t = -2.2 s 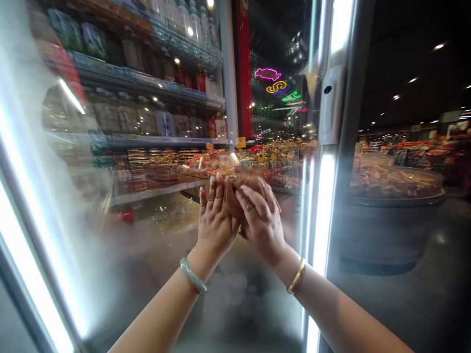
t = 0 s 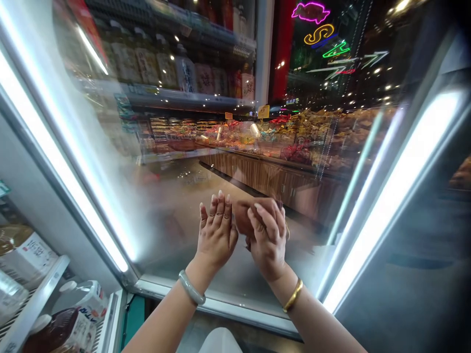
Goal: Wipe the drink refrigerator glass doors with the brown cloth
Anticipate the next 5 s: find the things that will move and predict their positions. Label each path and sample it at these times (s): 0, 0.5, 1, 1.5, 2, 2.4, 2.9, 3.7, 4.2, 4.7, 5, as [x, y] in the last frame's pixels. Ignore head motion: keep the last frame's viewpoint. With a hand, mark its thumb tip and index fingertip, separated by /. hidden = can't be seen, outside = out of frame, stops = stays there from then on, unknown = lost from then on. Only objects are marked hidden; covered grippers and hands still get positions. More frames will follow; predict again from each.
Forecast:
brown cloth: [252, 216] [225, 205] [205, 198] [187, 194] [173, 198] [161, 198] [128, 177] [126, 197] [173, 224] [223, 243] [244, 241]
left hand: [232, 222]/[229, 200] [209, 218]/[203, 197] [194, 212]/[184, 190] [182, 211]/[172, 190] [172, 209]/[158, 189] [162, 213]/[149, 192] [150, 204]/[135, 181] [138, 215]/[121, 195] [170, 233]/[159, 214] [214, 250]/[209, 230] [232, 249]/[229, 229]
right hand: [253, 225]/[248, 211] [232, 219]/[220, 204] [212, 212]/[198, 196] [192, 210]/[176, 196] [181, 212]/[163, 197] [170, 210]/[153, 195] [147, 188]/[127, 170] [133, 213]/[118, 201] [180, 229]/[168, 220] [229, 254]/[216, 250] [250, 252]/[242, 246]

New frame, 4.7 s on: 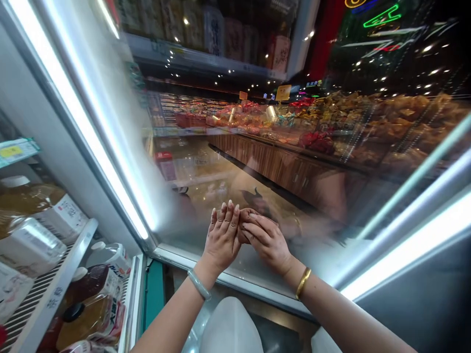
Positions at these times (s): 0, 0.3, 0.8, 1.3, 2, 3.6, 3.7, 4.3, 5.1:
brown cloth: [248, 224] [273, 225] [287, 227] [311, 237] [439, 260] outside outside hidden hidden
glass refrigerator door with beige frame and bird sticker: [261, 88] [261, 88] [261, 88] [261, 88] [279, 81] [255, 25] [248, 21] outside outside
left hand: [238, 229]/[238, 209] [258, 230]/[261, 210] [269, 227]/[275, 205] [297, 239]/[313, 219] [413, 278]/[467, 257] outside outside unknown
right hand: [253, 235]/[242, 230] [277, 236]/[273, 229] [285, 238]/[288, 229] [307, 248]/[309, 243] [435, 288]/[441, 276] outside outside unknown

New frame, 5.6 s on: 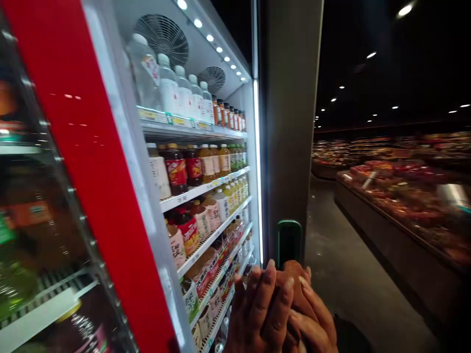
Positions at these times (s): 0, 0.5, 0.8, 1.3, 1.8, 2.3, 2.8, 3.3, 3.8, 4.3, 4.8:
brown cloth: [291, 282] [184, 258] [168, 254] [154, 261] [162, 250] [178, 235] [180, 230] [189, 218] [188, 221] [184, 214] [195, 203]
glass refrigerator door with beige frame and bird sticker: [280, 186] [230, 184] [223, 185] [213, 195] [221, 189] stops
left hand: [279, 319]/[284, 290] [195, 288]/[184, 256] [181, 280]/[168, 250] [173, 292]/[152, 257] [176, 293]/[162, 256] [192, 266]/[178, 238] [197, 252]/[177, 228] [207, 237]/[185, 216] [199, 236]/[185, 215] unknown
right hand: [289, 331]/[284, 320] [194, 293]/[184, 277] [174, 283]/[164, 273] [160, 301]/[149, 282] [169, 295]/[159, 279] [171, 274]/[167, 250] [184, 249]/[171, 241] [197, 228]/[183, 223] [191, 231]/[182, 226] [192, 232]/[182, 223] [199, 214]/[193, 206]

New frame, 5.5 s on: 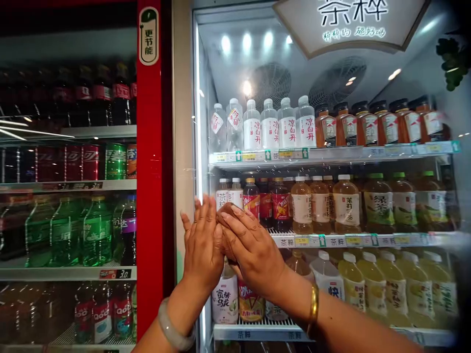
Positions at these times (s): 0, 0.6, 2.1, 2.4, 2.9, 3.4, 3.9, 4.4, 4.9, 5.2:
brown cloth: [229, 218] [217, 174] [247, 76] [239, 87] [238, 88] [245, 88] [251, 83] [289, 72] [313, 77] [323, 70]
left hand: [217, 227]/[213, 198] [206, 156]/[208, 134] [230, 93]/[227, 71] [232, 93]/[227, 72] [229, 94]/[226, 72] [231, 96]/[227, 71] [239, 97]/[241, 74] [274, 82]/[265, 56] [303, 82]/[290, 59] [306, 82]/[289, 61]
right hand: [231, 245]/[220, 223] [216, 182]/[204, 168] [248, 81]/[250, 75] [241, 77]/[244, 83] [239, 83]/[239, 86] [250, 82]/[250, 84] [255, 83]/[251, 79] [287, 72]/[283, 75] [314, 76]/[308, 76] [324, 73]/[315, 75]

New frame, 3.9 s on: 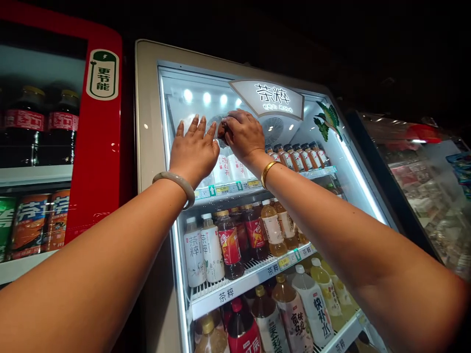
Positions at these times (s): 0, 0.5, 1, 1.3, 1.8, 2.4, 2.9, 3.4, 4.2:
brown cloth: [224, 130] [250, 126] [266, 130] [271, 126] [274, 130] [290, 133] [293, 136] [301, 134] [296, 138]
left hand: [218, 141]/[215, 123] [244, 131]/[232, 113] [263, 133]/[249, 117] [265, 134]/[249, 118] [259, 134]/[248, 119] [290, 139]/[281, 124] [296, 140]/[282, 126] [293, 139]/[281, 123] [294, 138]/[278, 122]
right hand: [228, 131]/[223, 127] [250, 126]/[245, 126] [267, 130]/[262, 129] [272, 129]/[266, 129] [276, 132]/[270, 132] [295, 132]/[286, 132] [297, 137]/[290, 137] [303, 137]/[297, 135] [301, 138]/[293, 138]

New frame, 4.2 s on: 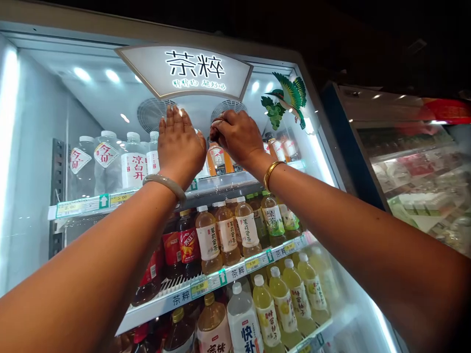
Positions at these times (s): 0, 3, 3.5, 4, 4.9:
brown cloth: [217, 130] hidden hidden [289, 134] [301, 128]

